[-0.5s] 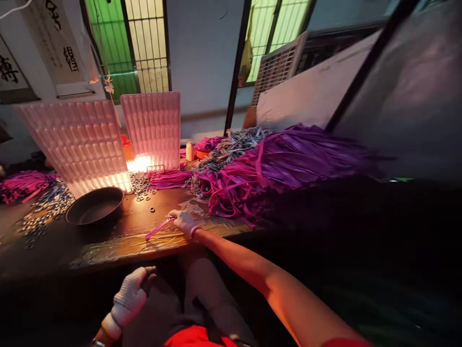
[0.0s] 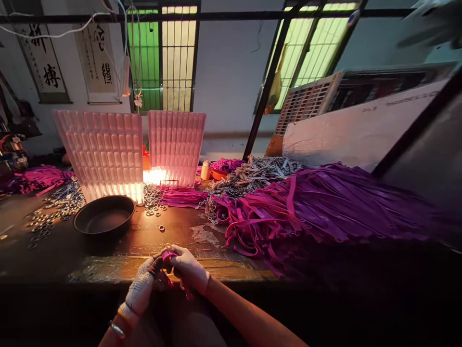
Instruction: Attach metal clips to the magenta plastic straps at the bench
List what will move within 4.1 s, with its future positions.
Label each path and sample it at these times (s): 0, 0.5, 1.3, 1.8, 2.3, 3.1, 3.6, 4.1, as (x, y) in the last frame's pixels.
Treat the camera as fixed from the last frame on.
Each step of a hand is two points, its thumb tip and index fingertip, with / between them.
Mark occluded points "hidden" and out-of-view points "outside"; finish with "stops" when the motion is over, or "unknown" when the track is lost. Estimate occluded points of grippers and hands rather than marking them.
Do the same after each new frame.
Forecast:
magenta plastic strap: (168, 255) (170, 259) hidden hidden (74, 330) outside stops
left hand: (165, 259)/(169, 262) (170, 253)/(169, 261) (168, 224)/(164, 224) (144, 265)/(137, 248) outside unknown

